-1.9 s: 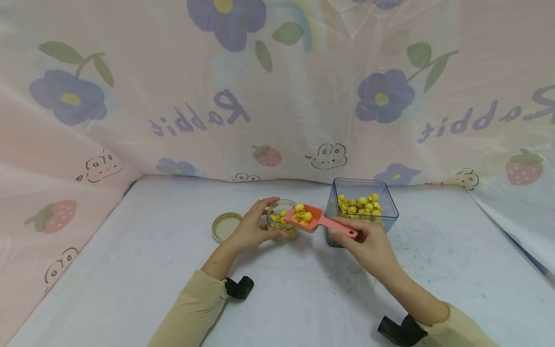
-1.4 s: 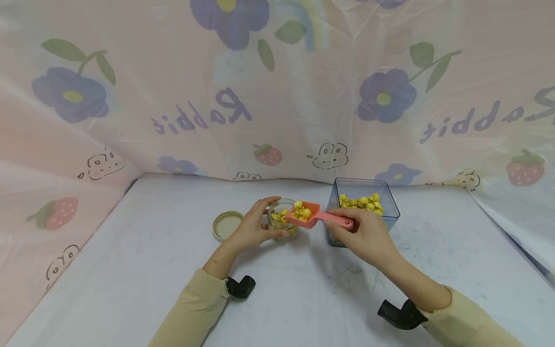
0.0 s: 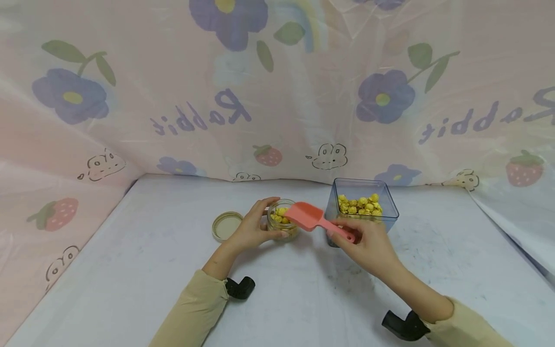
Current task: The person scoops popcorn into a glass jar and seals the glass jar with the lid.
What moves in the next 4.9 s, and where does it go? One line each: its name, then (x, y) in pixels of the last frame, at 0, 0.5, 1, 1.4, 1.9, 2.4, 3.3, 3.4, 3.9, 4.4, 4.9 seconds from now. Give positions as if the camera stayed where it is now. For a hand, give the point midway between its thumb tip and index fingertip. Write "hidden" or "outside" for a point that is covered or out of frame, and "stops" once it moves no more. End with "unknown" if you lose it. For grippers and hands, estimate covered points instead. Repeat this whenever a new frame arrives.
pink plastic scoop: (318, 221) (317, 222) (321, 215) (335, 206) (358, 195) (372, 194) (384, 197) stops
left hand: (285, 217) (284, 218) (287, 216) (293, 208) (310, 201) (325, 201) (344, 200) (346, 200) (348, 199) stops
right hand: (333, 232) (333, 233) (340, 227) (354, 219) (380, 207) (394, 205) (405, 204) (405, 203) (404, 203) (403, 202) (398, 200)

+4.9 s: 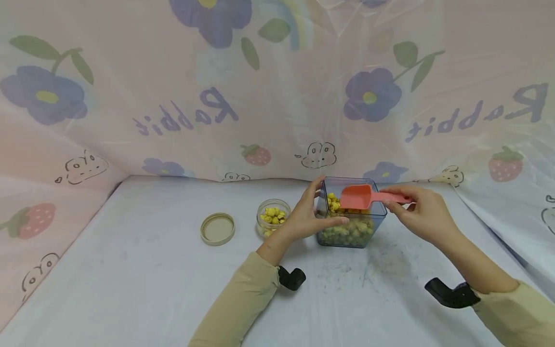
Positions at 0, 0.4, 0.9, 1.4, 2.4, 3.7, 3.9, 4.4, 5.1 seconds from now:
pink plastic scoop: (371, 198) (362, 196) (358, 195) (362, 199) (362, 202) (369, 194) (366, 194) (355, 198) (338, 202)
left hand: (339, 196) (339, 197) (339, 197) (339, 197) (338, 197) (336, 200) (333, 200) (319, 202) (295, 207)
right hand: (386, 198) (376, 195) (373, 194) (377, 200) (379, 201) (388, 197) (386, 198) (375, 202) (355, 205)

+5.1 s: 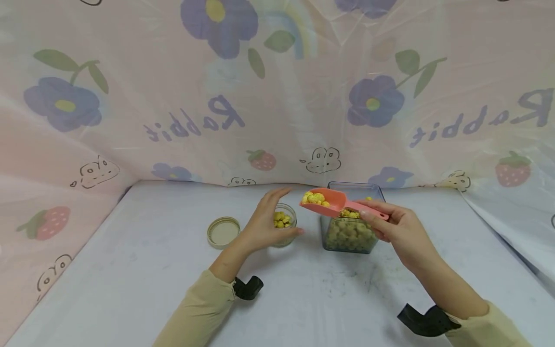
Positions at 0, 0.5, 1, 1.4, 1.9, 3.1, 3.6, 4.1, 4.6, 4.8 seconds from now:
pink plastic scoop: (342, 205) (333, 207) (325, 212) (320, 217) (317, 219) (315, 217) (314, 216) (315, 213) (320, 211) (324, 210)
left hand: (299, 210) (286, 218) (282, 221) stops
right hand: (359, 209) (350, 213) (342, 217) (336, 222) (330, 225) (325, 220) (325, 219) (326, 216) (336, 215) (340, 215)

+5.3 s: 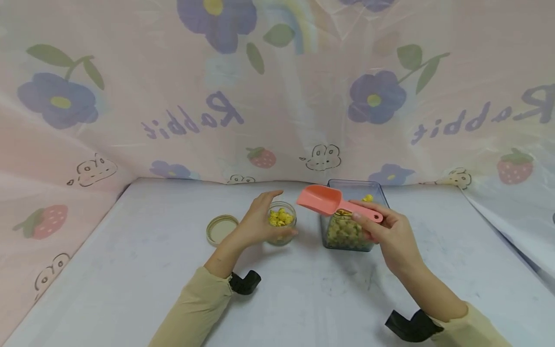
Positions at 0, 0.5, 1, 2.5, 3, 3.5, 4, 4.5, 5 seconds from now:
pink plastic scoop: (337, 204) (351, 201) (363, 198) (376, 204) (377, 205) (377, 206) (376, 206) (367, 204) (366, 203)
left hand: (291, 212) (307, 206) (318, 205) (341, 199) stops
right hand: (357, 210) (370, 206) (384, 205) (393, 209) (390, 209) (395, 207) (391, 206) (380, 202) (380, 200)

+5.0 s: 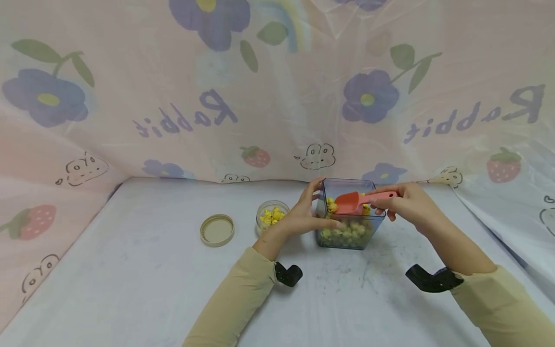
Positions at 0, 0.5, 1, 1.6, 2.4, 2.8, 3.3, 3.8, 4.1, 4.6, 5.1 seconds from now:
pink plastic scoop: (360, 201) (349, 205) (359, 202) (367, 202) (369, 200) (372, 196) (368, 196) (360, 199) (356, 201) (341, 207) (329, 213)
left hand: (336, 199) (336, 199) (336, 199) (336, 199) (336, 200) (336, 201) (333, 203) (317, 202) (306, 202) (292, 207) (282, 210)
right hand: (373, 199) (364, 203) (375, 201) (387, 203) (390, 204) (395, 203) (392, 204) (385, 204) (382, 205) (364, 212) (350, 216)

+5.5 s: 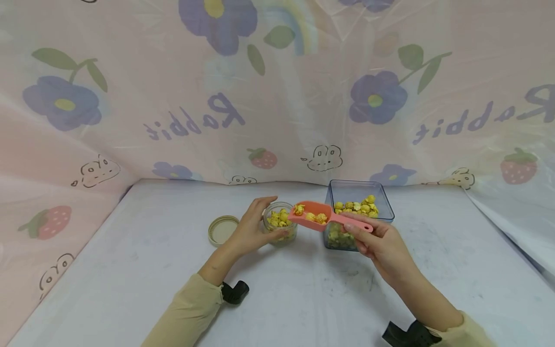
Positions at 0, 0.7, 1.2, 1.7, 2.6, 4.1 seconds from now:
pink plastic scoop: (328, 218) (317, 223) (312, 219) (310, 215) (325, 207) (359, 192)
right hand: (348, 222) (333, 228) (324, 225) (319, 220) (340, 214) (376, 200)

